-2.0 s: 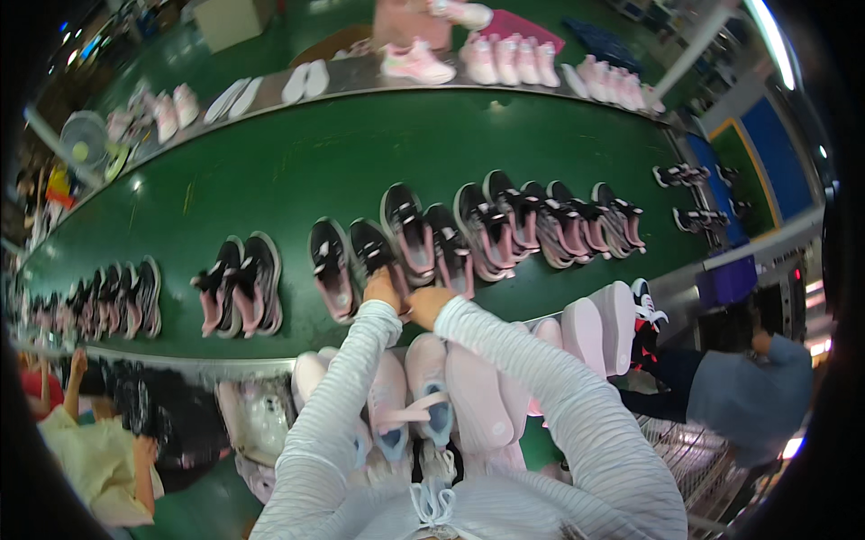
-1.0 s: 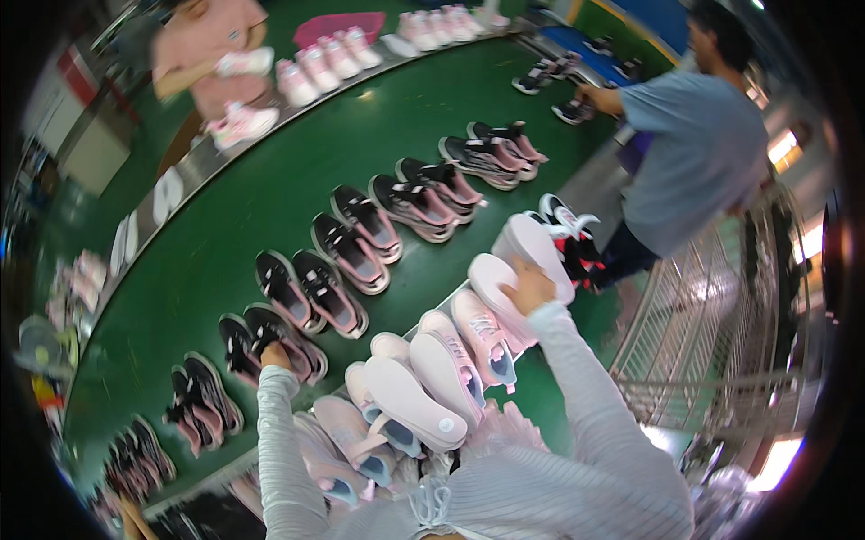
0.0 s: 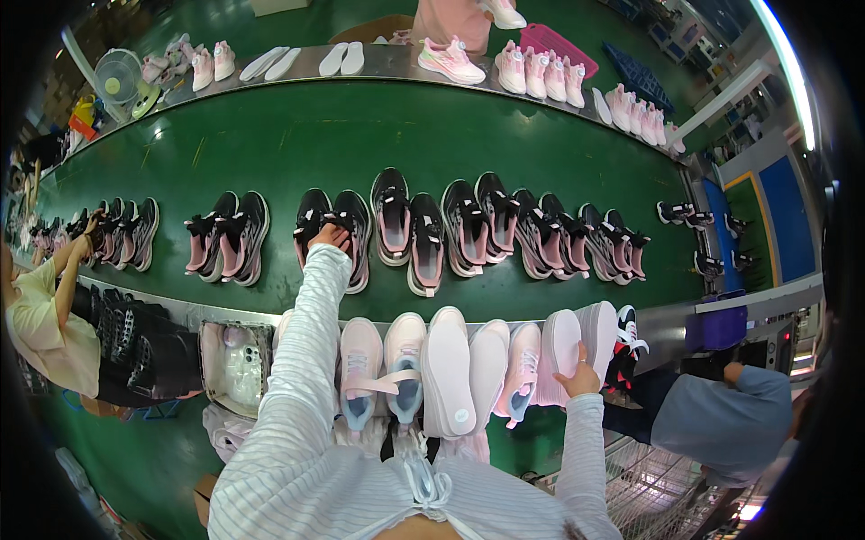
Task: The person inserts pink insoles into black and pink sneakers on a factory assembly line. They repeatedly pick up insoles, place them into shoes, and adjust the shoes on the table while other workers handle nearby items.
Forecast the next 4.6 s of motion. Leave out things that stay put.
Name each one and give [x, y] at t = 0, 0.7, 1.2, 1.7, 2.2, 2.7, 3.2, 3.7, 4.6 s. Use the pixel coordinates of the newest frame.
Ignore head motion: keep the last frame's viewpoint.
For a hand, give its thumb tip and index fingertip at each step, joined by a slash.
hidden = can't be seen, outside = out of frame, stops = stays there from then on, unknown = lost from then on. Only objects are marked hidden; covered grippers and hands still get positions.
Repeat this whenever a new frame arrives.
black and pink sneaker: [351, 239] [333, 239] stops
black and pink sneaker: [391, 216] [391, 216] [383, 213] [389, 223] [385, 230] [369, 229] [375, 239] [356, 233] [371, 234]
pink insole: [564, 343] [418, 239] [393, 227] hidden hidden hidden hidden hidden hidden
pink insole: hidden hidden hidden [612, 350] [612, 350] [612, 350] [612, 350] [609, 330] [468, 273]
left hand: [330, 224]/[334, 224] [315, 286]/[317, 275] [396, 213]/[383, 214] [377, 237]/[381, 218] [382, 245]/[382, 241] [358, 260]/[356, 258] [361, 260]/[363, 254] [344, 219]/[345, 221] [365, 235]/[360, 235]
right hand: [558, 378]/[585, 344] [432, 260]/[438, 256] [392, 239]/[395, 245] [381, 235]/[387, 228] [386, 291]/[392, 285] [368, 281]/[371, 276] [539, 328]/[539, 321] [600, 356]/[626, 333] [480, 272]/[474, 278]

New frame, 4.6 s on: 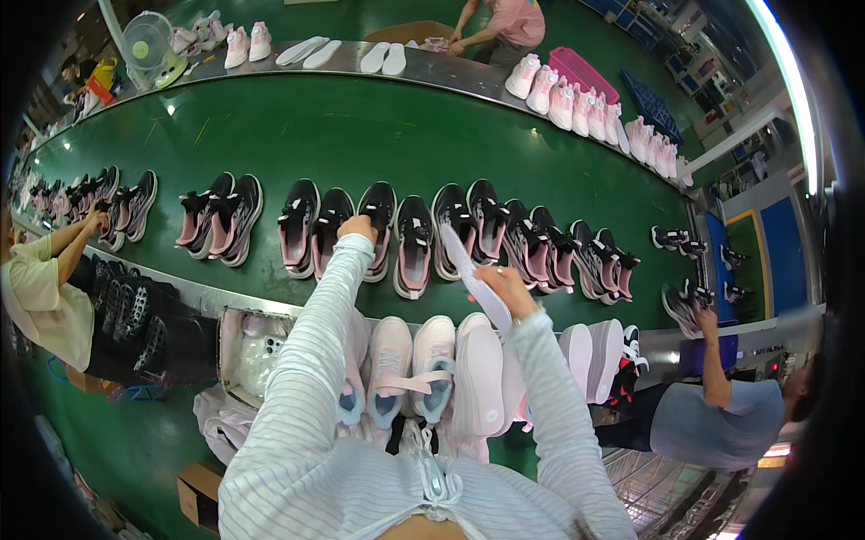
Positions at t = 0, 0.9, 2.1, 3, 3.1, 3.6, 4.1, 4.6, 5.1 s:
black and pink sneaker: [377, 229] [372, 226] [372, 226] [372, 226] [372, 226] [372, 226] [372, 226] [372, 226] [350, 223]
black and pink sneaker: [414, 246] [414, 246] [414, 233] [403, 241] [419, 238] [415, 240] [419, 233] [416, 246] [397, 241]
black and pink sneaker: [451, 227] [451, 227] [451, 227] [451, 227] [451, 227] [451, 227] [451, 227] [455, 228] [487, 242]
black and pink sneaker: [487, 220] [487, 220] [487, 220] [487, 220] [487, 220] [487, 220] [487, 220] [488, 222] [512, 234]
pink insole: [472, 274] [442, 295] hidden hidden hidden hidden hidden hidden hidden
left hand: [372, 229]/[366, 229] [229, 364]/[225, 366] [414, 244]/[412, 228] [415, 254]/[406, 231] [428, 270]/[426, 251] [433, 257]/[426, 268] [402, 284]/[404, 276] [407, 283]/[407, 273] [369, 233]/[372, 231]
right hand: [483, 275]/[477, 280] [441, 289]/[436, 291] [404, 252]/[408, 252] [410, 275]/[415, 271] [423, 288]/[431, 283] [415, 289]/[423, 281] [417, 285]/[423, 281] [451, 275]/[460, 257] [484, 278]/[493, 250]

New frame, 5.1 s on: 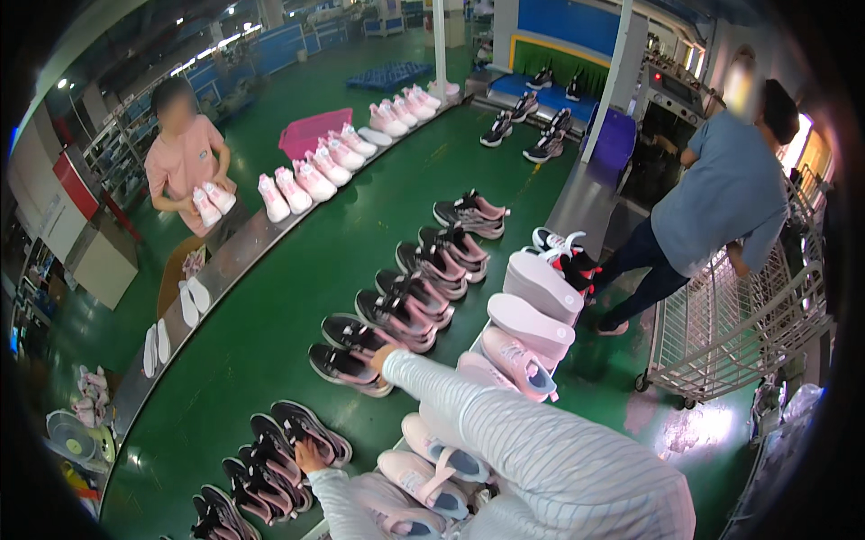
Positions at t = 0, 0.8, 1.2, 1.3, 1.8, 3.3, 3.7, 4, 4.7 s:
black and pink sneaker: [350, 369] [356, 378] [356, 378] [356, 378] [344, 378] [341, 383] [344, 398] [350, 395] [335, 394]
pink insole: [531, 320] [517, 318] [473, 313] [427, 347] [364, 380] hidden hidden hidden [357, 404]
pink insole: [547, 279] [547, 279] [547, 279] [547, 279] [547, 279] [547, 279] [547, 279] [542, 262] [546, 255]
left hand: [296, 443]/[298, 437] [291, 474]/[290, 480] outside [336, 494]/[325, 487] [341, 375]/[345, 385] [362, 400]/[360, 404] [355, 411]/[352, 415] [326, 408]/[326, 403] [327, 520]/[329, 525]
right hand: [378, 391]/[362, 365] [539, 343]/[528, 307] [503, 330]/[494, 316] [461, 347]/[457, 341] [370, 384]/[375, 384] [370, 399]/[370, 401] [391, 329]/[389, 325] [541, 275]/[544, 252] [558, 273]/[558, 246]

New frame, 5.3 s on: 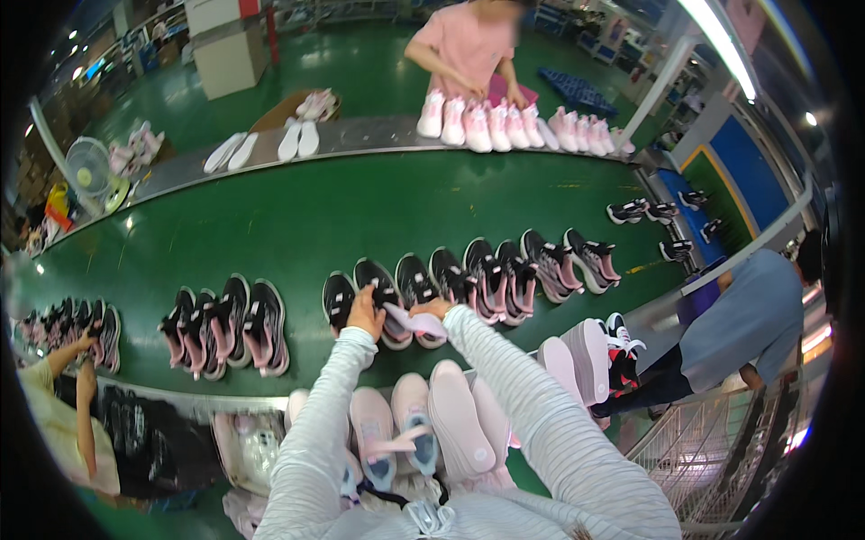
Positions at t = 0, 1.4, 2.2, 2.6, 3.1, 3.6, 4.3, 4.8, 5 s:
black and pink sneaker: [341, 302] [341, 302] [341, 302] [341, 302] [332, 313] [341, 320] stops
pink insole: [560, 369] [560, 369] [560, 369] [576, 359] [570, 366] [591, 341] [421, 312] hidden hidden
left hand: [380, 310]/[370, 288] [378, 301]/[370, 288] [379, 345]/[382, 345] [361, 341]/[359, 339] [350, 302]/[350, 302] [371, 310]/[366, 312] [276, 433]/[266, 425] [413, 293]/[409, 285] [407, 292]/[404, 289]
right hand: [413, 319]/[413, 322] [383, 326]/[384, 325] [393, 340]/[395, 338] [564, 344]/[577, 329] [572, 394]/[591, 362] [589, 367]/[602, 346] [423, 320]/[423, 322] [400, 311]/[405, 303] [398, 308]/[403, 294]

